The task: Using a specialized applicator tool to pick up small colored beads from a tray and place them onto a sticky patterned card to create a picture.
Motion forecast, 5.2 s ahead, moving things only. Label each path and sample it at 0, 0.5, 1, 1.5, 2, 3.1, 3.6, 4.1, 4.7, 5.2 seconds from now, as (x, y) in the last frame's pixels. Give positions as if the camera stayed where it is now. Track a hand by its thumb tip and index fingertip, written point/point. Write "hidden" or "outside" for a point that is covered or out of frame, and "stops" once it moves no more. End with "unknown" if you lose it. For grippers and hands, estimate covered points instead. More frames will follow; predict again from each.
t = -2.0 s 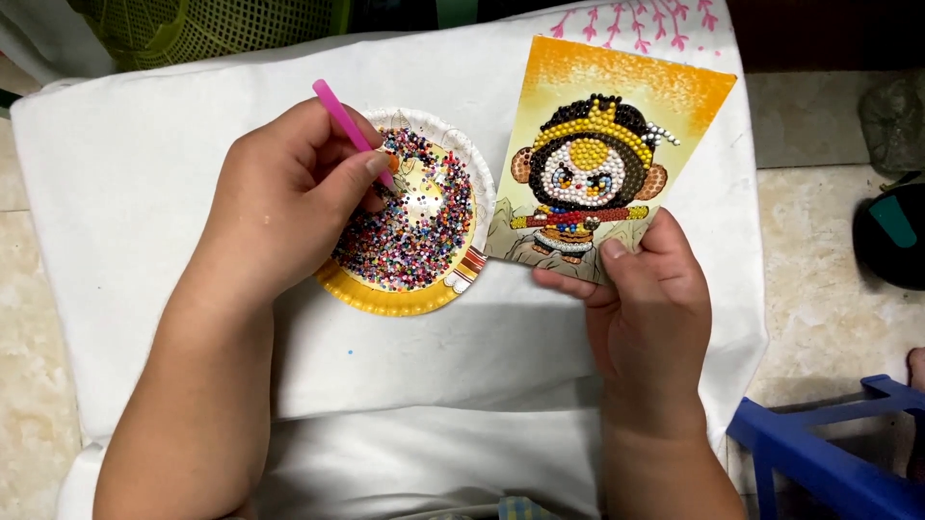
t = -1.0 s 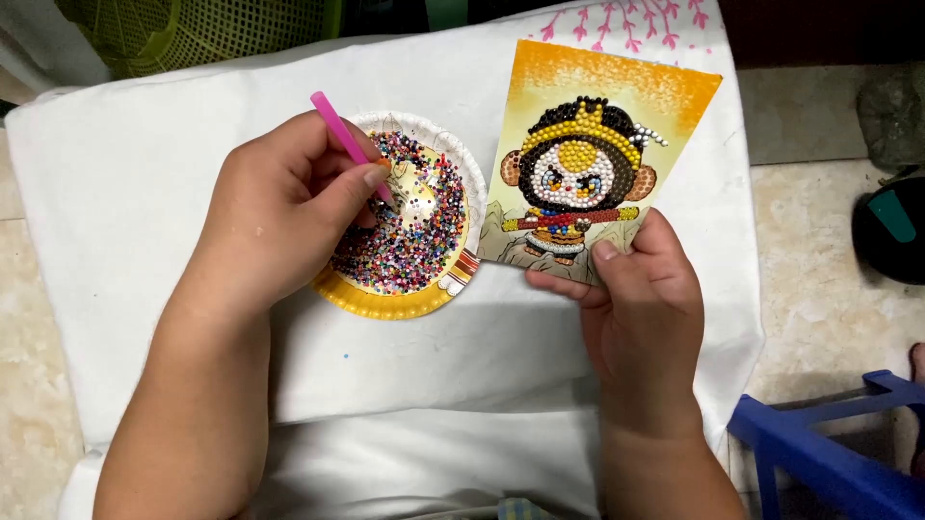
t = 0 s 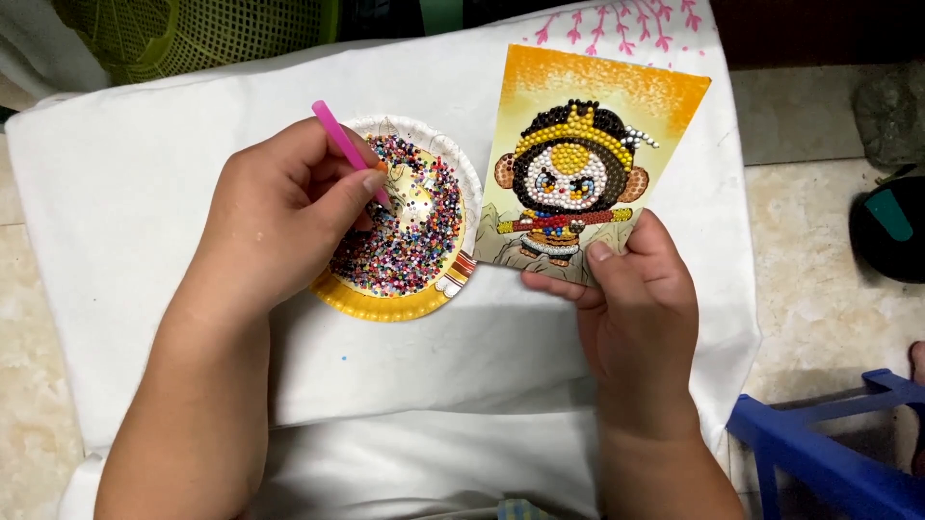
pink applicator pen: (354, 155) (358, 157) (347, 155) (507, 289) (505, 283) (402, 243) (311, 110) (337, 120) (364, 198) (481, 284)
beaded monkey picture card: (577, 169) (578, 168) (570, 170) (528, 192) (515, 199) (525, 195) (583, 156) (583, 155) (526, 193) (491, 209)
left hand: (374, 176)/(381, 173) (378, 180)/(384, 177) (379, 176)/(374, 159) (522, 282)/(537, 270) (529, 276)/(538, 264) (449, 236)/(439, 230) (335, 124)/(338, 113) (357, 138)/(361, 131) (401, 198)/(401, 193) (494, 286)/(515, 269)
right hand: (592, 247)/(585, 196) (593, 244)/(586, 196) (586, 245)/(580, 204) (561, 261)/(540, 213) (557, 269)/(532, 227) (559, 264)/(539, 226) (602, 236)/(596, 190) (598, 238)/(595, 192) (550, 266)/(540, 216) (533, 279)/(507, 229)

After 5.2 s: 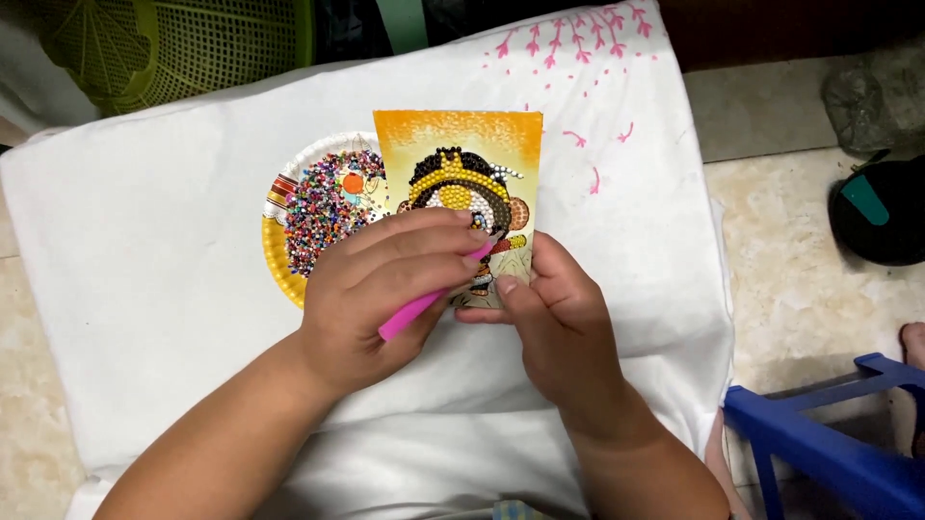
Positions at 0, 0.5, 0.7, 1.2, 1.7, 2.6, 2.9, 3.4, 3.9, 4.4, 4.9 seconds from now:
pink applicator pen: (441, 285) (443, 283) (444, 280) (395, 267) (304, 134) (330, 149) (332, 150) (328, 152) (335, 157) (425, 299) (443, 294)
beaded monkey picture card: (458, 211) (459, 211) (458, 210) (461, 211) (578, 150) (570, 148) (572, 148) (569, 150) (567, 152) (479, 206) (466, 212)
left hand: (454, 286)/(474, 269) (460, 278)/(480, 269) (460, 278)/(480, 269) (430, 261)/(443, 245) (326, 138)/(332, 132) (348, 162)/(352, 156) (350, 164)/(357, 161) (349, 167)/(355, 168) (355, 173)/(362, 171) (443, 293)/(464, 272) (458, 280)/(478, 267)
right hand: (502, 278)/(476, 230) (505, 279)/(479, 232) (505, 279)/(479, 231) (506, 276)/(480, 238) (588, 233)/(587, 185) (579, 234)/(580, 188) (580, 235)/(581, 187) (579, 237)/(578, 188) (577, 239)/(575, 191) (512, 276)/(491, 240) (509, 277)/(481, 239)

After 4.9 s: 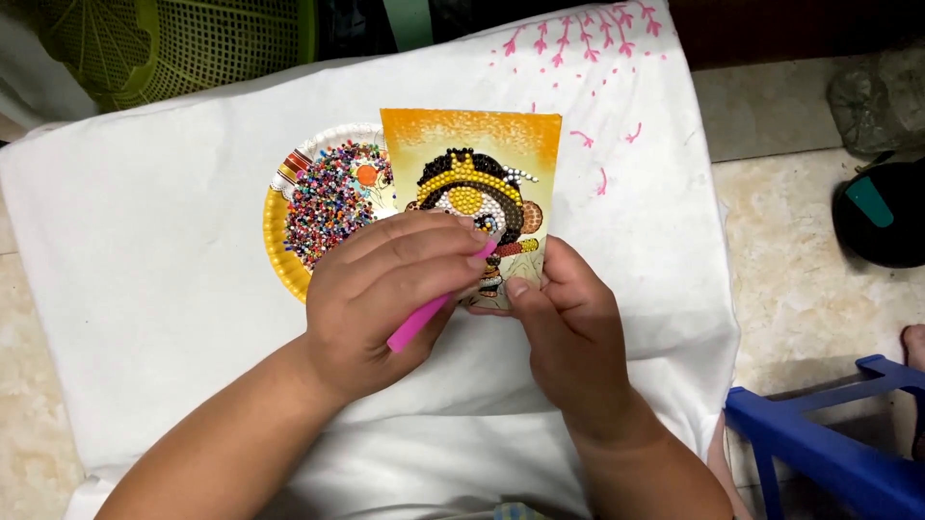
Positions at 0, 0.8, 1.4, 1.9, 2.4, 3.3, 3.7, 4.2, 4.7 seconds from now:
pink applicator pen: (445, 295) (249, 136) (331, 151) (338, 154) (326, 149) (319, 148) (333, 155) (417, 297) (442, 280)
beaded monkey picture card: (468, 211) (541, 169) (546, 160) (541, 164) (539, 166) (538, 167) (537, 167) (472, 201) (461, 206)
left hand: (460, 280)/(481, 268) (287, 136)/(281, 127) (351, 166)/(359, 158) (359, 167)/(363, 162) (347, 162)/(355, 154) (340, 160)/(345, 156) (353, 172)/(357, 167) (436, 296)/(453, 270) (461, 280)/(477, 259)
right hand: (511, 277)/(484, 238) (560, 250)/(551, 206) (566, 247)/(558, 200) (562, 246)/(555, 200) (562, 247)/(552, 204) (560, 249)/(550, 208) (561, 249)/(549, 208) (511, 274)/(488, 224) (506, 278)/(480, 232)

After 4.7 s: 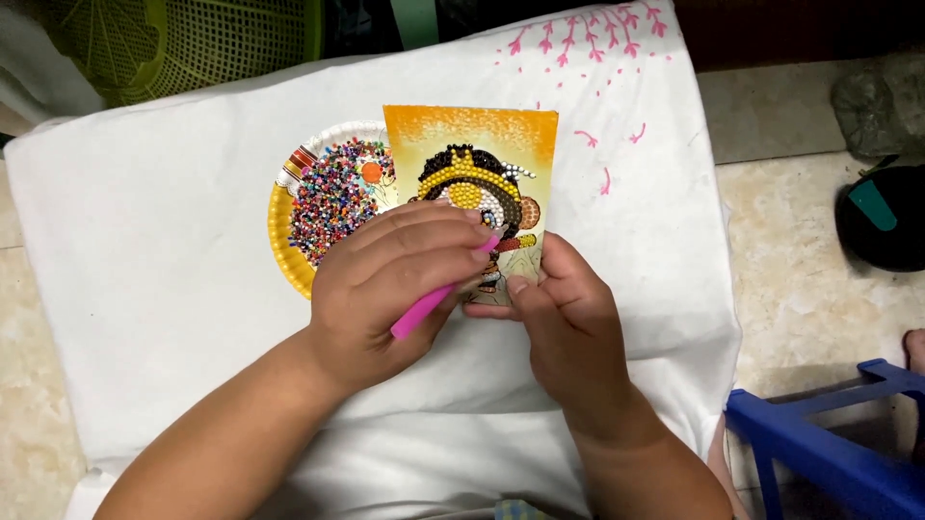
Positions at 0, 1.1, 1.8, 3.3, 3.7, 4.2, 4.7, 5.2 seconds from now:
pink applicator pen: (449, 283) (292, 194) (332, 148) (443, 284) (441, 279) (270, 129) (309, 146) (281, 136)
beaded monkey picture card: (468, 208) (512, 187) (533, 172) (457, 213) (458, 213) (550, 158) (541, 164) (542, 165)
left hand: (468, 282)/(485, 262) (333, 173)/(349, 182) (347, 161)/(359, 154) (458, 279)/(479, 266) (460, 272)/(477, 260) (294, 138)/(299, 130) (327, 154)/(332, 150) (300, 150)/(308, 145)
right hand: (512, 280)/(486, 234) (536, 263)/(524, 222) (555, 256)/(545, 215) (505, 283)/(477, 243) (505, 283)/(477, 243) (563, 247)/(558, 200) (559, 247)/(552, 207) (560, 252)/(551, 208)

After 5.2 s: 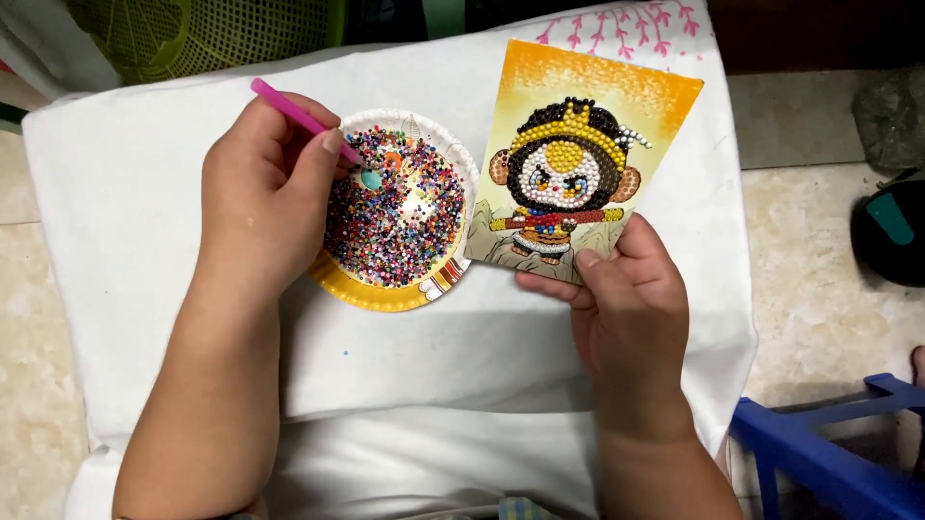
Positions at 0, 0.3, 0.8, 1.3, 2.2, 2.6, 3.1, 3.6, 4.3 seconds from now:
pink applicator pen: (309, 124) (326, 128) (324, 126) (449, 317) (453, 291) (281, 125) (353, 147) (335, 129) (376, 148)
beaded monkey picture card: (568, 165) (566, 164) (564, 165) (488, 208) (478, 214) (524, 189) (560, 168) (605, 144) (609, 141)
left hand: (327, 139)/(336, 135) (342, 142)/(351, 138) (345, 137)/(351, 134) (474, 307)/(488, 288) (469, 286)/(487, 262) (310, 125)/(310, 116) (376, 151)/(378, 150) (359, 140)/(357, 128) (397, 164)/(401, 162)
right hand: (582, 253)/(574, 209) (579, 253)/(574, 206) (579, 251)/(573, 210) (528, 282)/(504, 250) (524, 283)/(496, 254) (554, 266)/(540, 219) (586, 253)/(569, 217) (610, 243)/(607, 192) (613, 241)/(610, 190)

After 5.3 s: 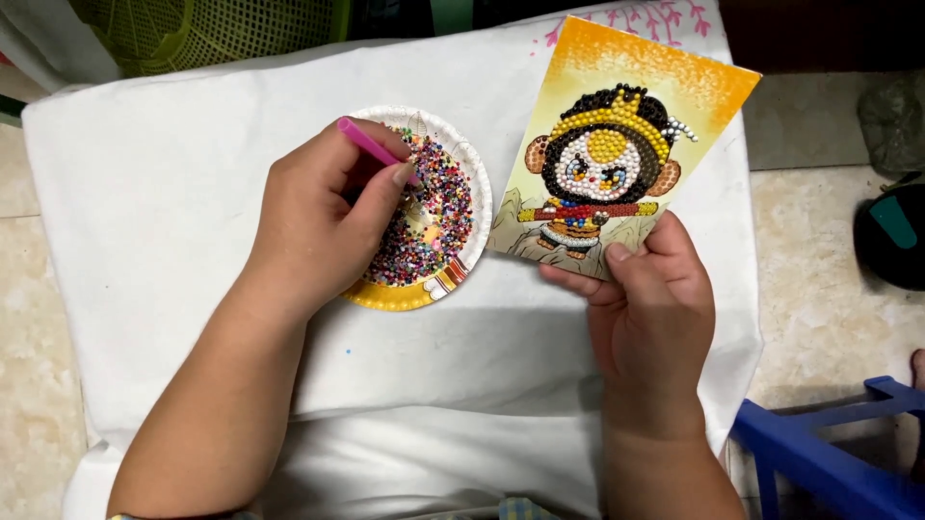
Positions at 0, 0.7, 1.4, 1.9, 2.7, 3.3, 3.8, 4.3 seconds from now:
pink applicator pen: (382, 153) (382, 156) (382, 156) (360, 139) (364, 125) (375, 130) (376, 130) (395, 153)
left hand: (399, 169)/(407, 168) (400, 171)/(406, 170) (401, 172)/(406, 174) (386, 149)/(392, 144) (383, 140)/(394, 132) (389, 144)/(401, 133) (390, 145)/(402, 134) (409, 171)/(422, 167)

